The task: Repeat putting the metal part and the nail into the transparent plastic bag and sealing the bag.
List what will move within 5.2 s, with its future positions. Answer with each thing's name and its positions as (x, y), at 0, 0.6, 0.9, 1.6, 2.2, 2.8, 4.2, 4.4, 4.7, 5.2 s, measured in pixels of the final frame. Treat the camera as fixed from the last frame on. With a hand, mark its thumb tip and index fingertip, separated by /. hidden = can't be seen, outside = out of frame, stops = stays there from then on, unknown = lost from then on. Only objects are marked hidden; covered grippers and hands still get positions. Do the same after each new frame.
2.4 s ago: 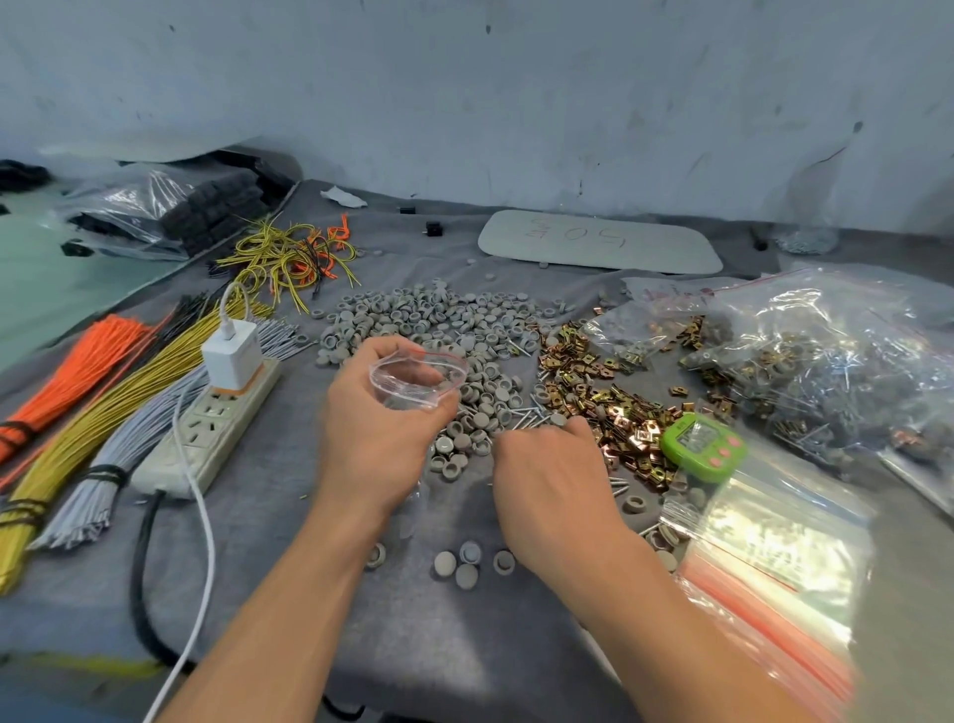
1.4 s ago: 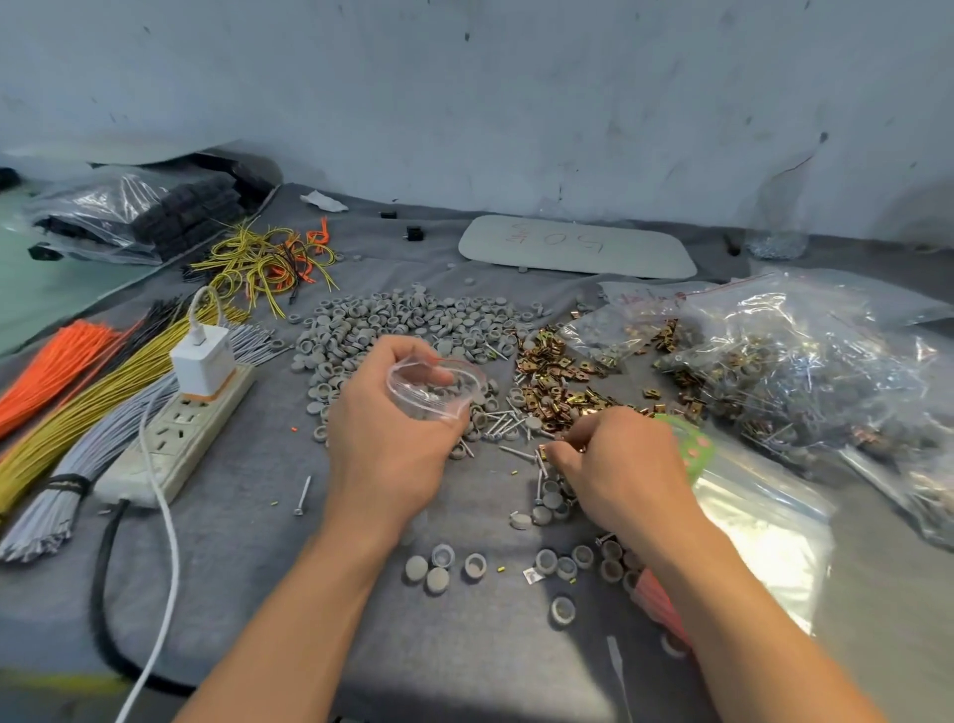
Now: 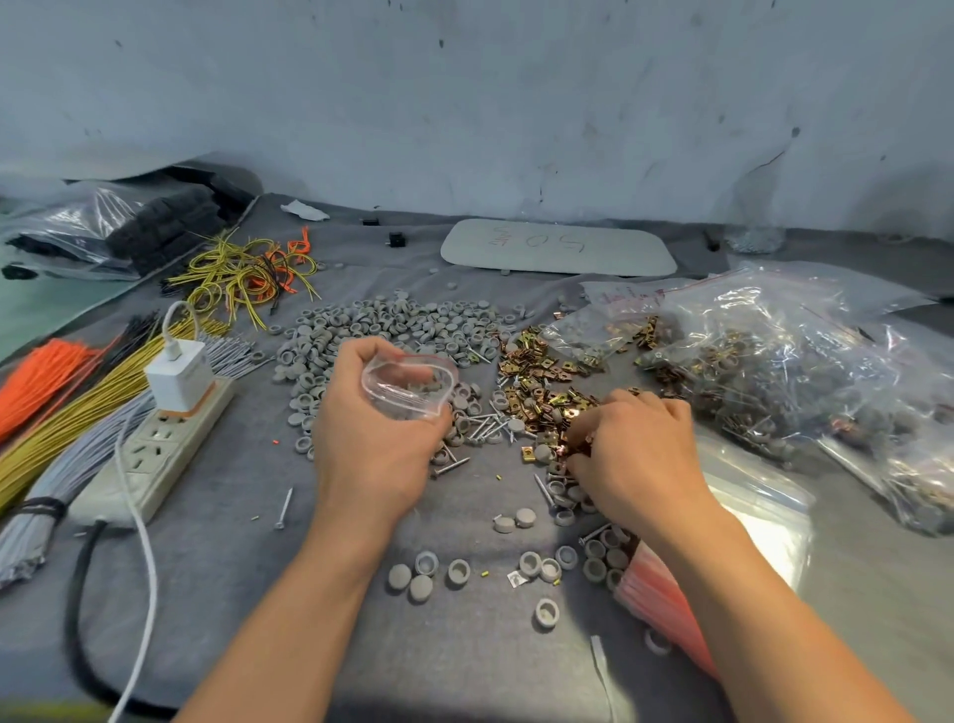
small clear zip bag: (408, 392) (466, 423) (485, 428) (357, 483) (356, 485) (467, 434) (486, 435) (478, 430) (420, 390) (472, 423)
brass metal clip: hidden (602, 427) (540, 429) (555, 412) (551, 462) hidden (493, 419) hidden hidden hidden
left hand: (452, 412)/(407, 358) (495, 467)/(468, 362) (540, 444)/(519, 374) (535, 425)/(528, 408) (537, 430)/(521, 368) (484, 469)/(480, 397) (505, 479)/(500, 409) (505, 466)/(492, 405) (463, 406)/(424, 356) (486, 452)/(470, 394)
right hand: (570, 446)/(563, 441) (578, 420)/(561, 424) (549, 425)/(537, 413) (559, 416)/(550, 411) (522, 433)/(514, 440) (473, 415)/(462, 411) (497, 435)/(495, 422) (511, 423)/(487, 400) (583, 439)/(558, 435) (556, 472)/(547, 480)

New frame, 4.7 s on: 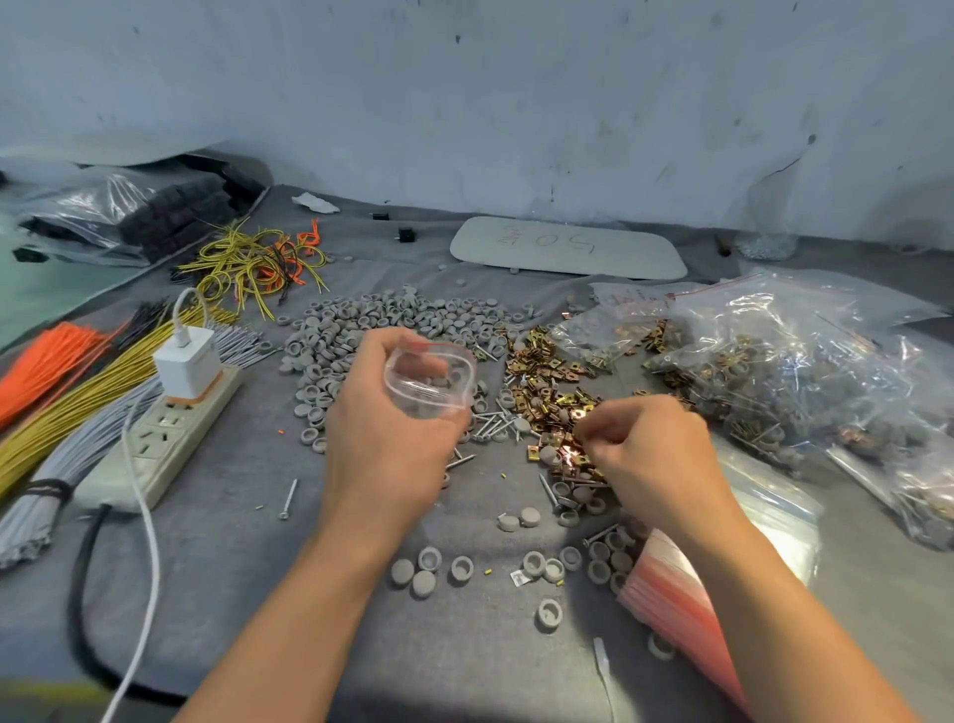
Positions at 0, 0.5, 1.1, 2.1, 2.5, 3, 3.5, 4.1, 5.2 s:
small clear zip bag: (429, 385) (479, 420) (484, 424) (503, 432) (450, 392) (478, 414) (497, 426) (457, 395) (502, 425)
brass metal clip: hidden hidden (545, 426) (514, 407) hidden hidden hidden hidden hidden
left hand: (472, 402)/(435, 350) (493, 449)/(479, 390) (492, 453)/(482, 394) (516, 463)/(508, 397) (492, 421)/(460, 364) (500, 431)/(478, 380) (510, 456)/(502, 395) (480, 418)/(455, 367) (524, 453)/(506, 393)
right hand: (590, 440)/(566, 434) (562, 472)/(553, 479) (553, 418)/(541, 431) (522, 411)/(522, 406) (573, 416)/(555, 416) (553, 461)/(541, 466) (516, 398)/(511, 400) (540, 447)/(517, 432) (521, 385)/(506, 397)

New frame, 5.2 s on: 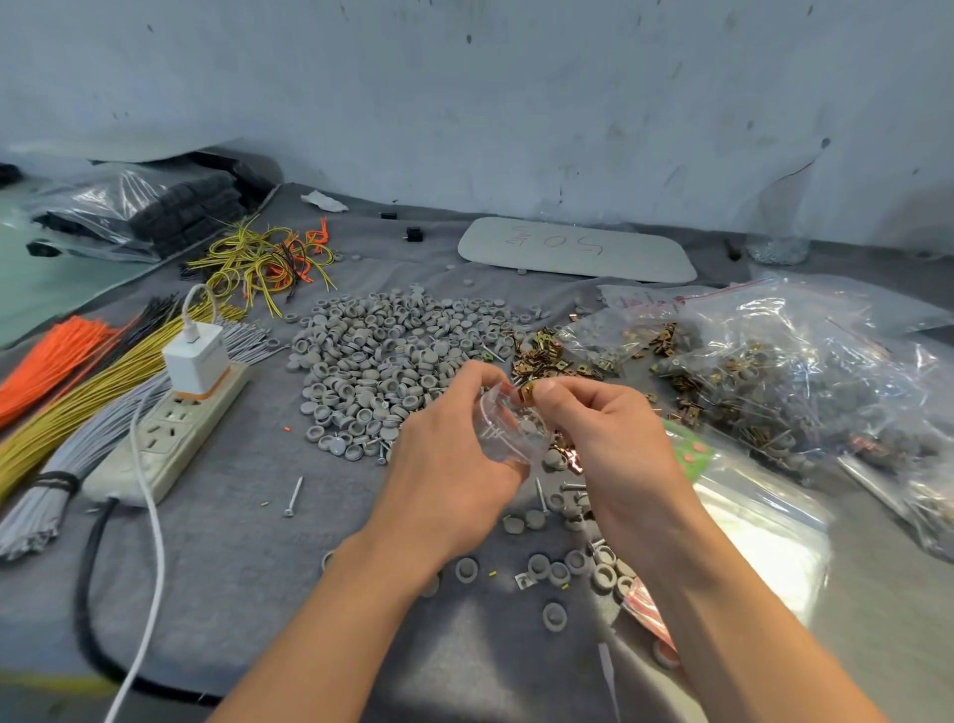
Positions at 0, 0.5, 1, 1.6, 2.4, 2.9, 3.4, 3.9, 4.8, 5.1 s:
small clear zip bag: (508, 426) (490, 413) (495, 408) (494, 408) (516, 419) (512, 416) (499, 445) (500, 453) stops
left hand: (530, 455)/(513, 394) (522, 432)/(495, 384) (525, 425)/(498, 373) (522, 426)/(494, 372) (541, 436)/(516, 381) (544, 437)/(510, 378) (524, 423)/(504, 369) (480, 386)/(481, 394) (517, 402)/(519, 399) (521, 403)/(526, 402)
right hand: (528, 386)/(513, 398) (553, 383)/(546, 384) (598, 455)/(575, 450) (589, 438)/(575, 424) (570, 405)/(576, 386) (579, 376)/(571, 375) (548, 413)/(549, 387) (556, 400)/(553, 412) (529, 397)/(531, 413) (517, 402)/(520, 407)

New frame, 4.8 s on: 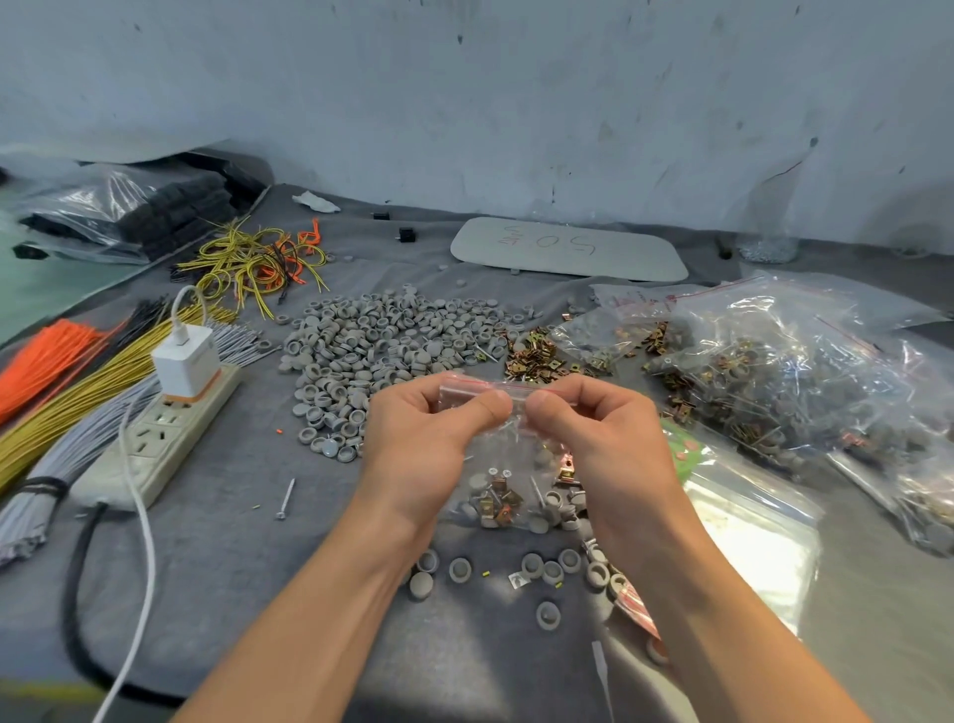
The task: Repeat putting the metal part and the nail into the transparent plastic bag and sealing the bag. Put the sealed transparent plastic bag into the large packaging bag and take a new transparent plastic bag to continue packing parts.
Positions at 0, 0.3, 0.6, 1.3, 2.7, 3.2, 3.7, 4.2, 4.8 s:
small clear zip bag: (495, 455) (494, 455) (498, 452) (500, 451) (537, 394) (619, 380) (753, 361) stops
small clear zip bag: hidden hidden hidden hidden hidden hidden hidden (753, 619) (705, 565)
left hand: (509, 402)/(511, 399) (514, 403)/(518, 402) (473, 370)/(502, 390) (466, 372)/(473, 384) (488, 340)/(498, 344) (551, 424)/(549, 425) (814, 447)/(748, 362) (761, 608)/(758, 581) (627, 498)/(630, 451)
right hand: (521, 397)/(523, 413) (509, 402)/(512, 407) (535, 395)/(538, 398) (540, 391)/(542, 410) (505, 448)/(480, 423) (561, 452)/(553, 427) (833, 437)/(869, 402) (766, 542)/(731, 507) (702, 521)/(684, 485)

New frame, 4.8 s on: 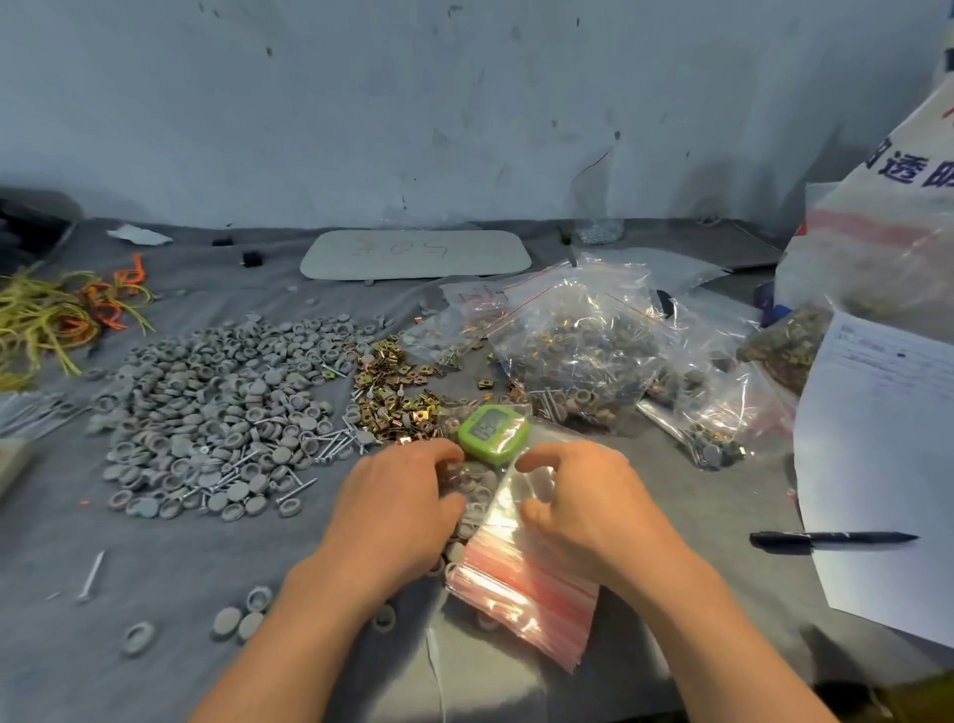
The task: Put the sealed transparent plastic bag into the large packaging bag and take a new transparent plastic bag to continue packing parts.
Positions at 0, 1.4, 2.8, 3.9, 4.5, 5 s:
small clear zip bag: (522, 529) (353, 443) (316, 425) (262, 438) (216, 471) (161, 477)
left hand: (459, 485)/(461, 440) (354, 464)/(371, 448) (327, 446)/(331, 438) (338, 483)/(340, 445) (230, 522)/(255, 426) (215, 495)/(157, 426)
right hand: (524, 490)/(511, 460) (360, 454)/(352, 473) (333, 474)/(324, 465) (338, 428)/(286, 432) (284, 385)/(187, 474) (277, 502)/(286, 506)

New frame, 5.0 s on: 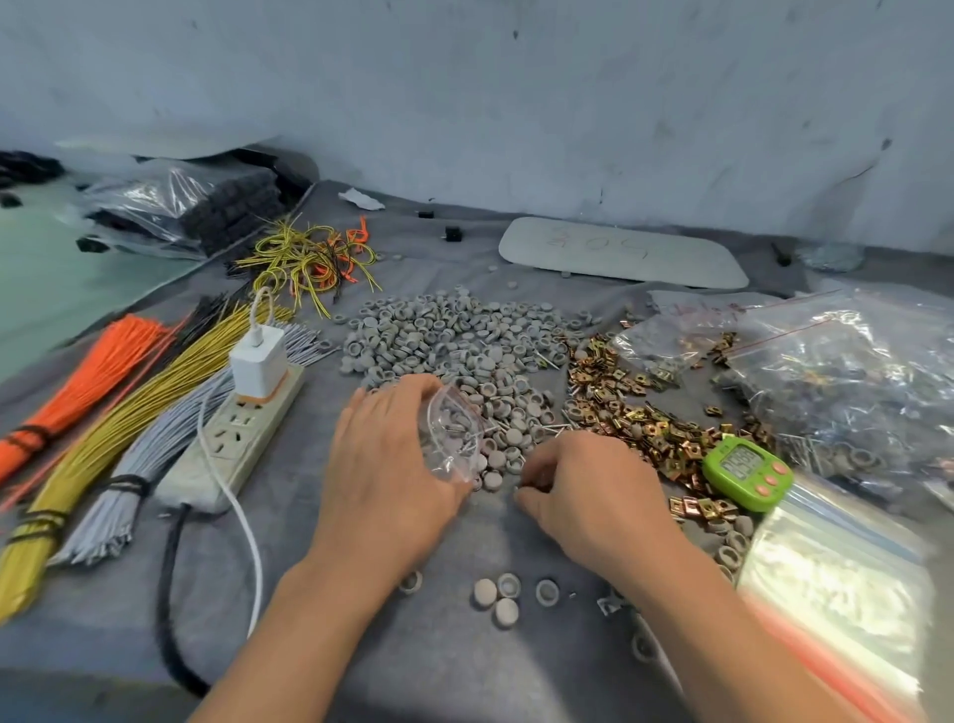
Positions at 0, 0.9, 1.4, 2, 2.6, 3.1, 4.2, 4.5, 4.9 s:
small clear zip bag: (453, 437) (443, 427) (443, 432) (451, 446) (468, 452) (444, 425) (480, 441) stops
left hand: (472, 462)/(443, 386) (478, 461)/(450, 374) (451, 461)/(442, 380) (450, 462)/(453, 393) (467, 481)/(473, 411) (463, 459)/(454, 386) (493, 474)/(486, 407) stops
right hand: (517, 483)/(524, 490) (545, 424)/(536, 429) (510, 467)/(502, 473) (499, 466)/(487, 457) (499, 438)/(491, 419) (538, 470)/(529, 466) (526, 449)/(523, 438) (518, 440)/(521, 449) (506, 425)/(494, 418)

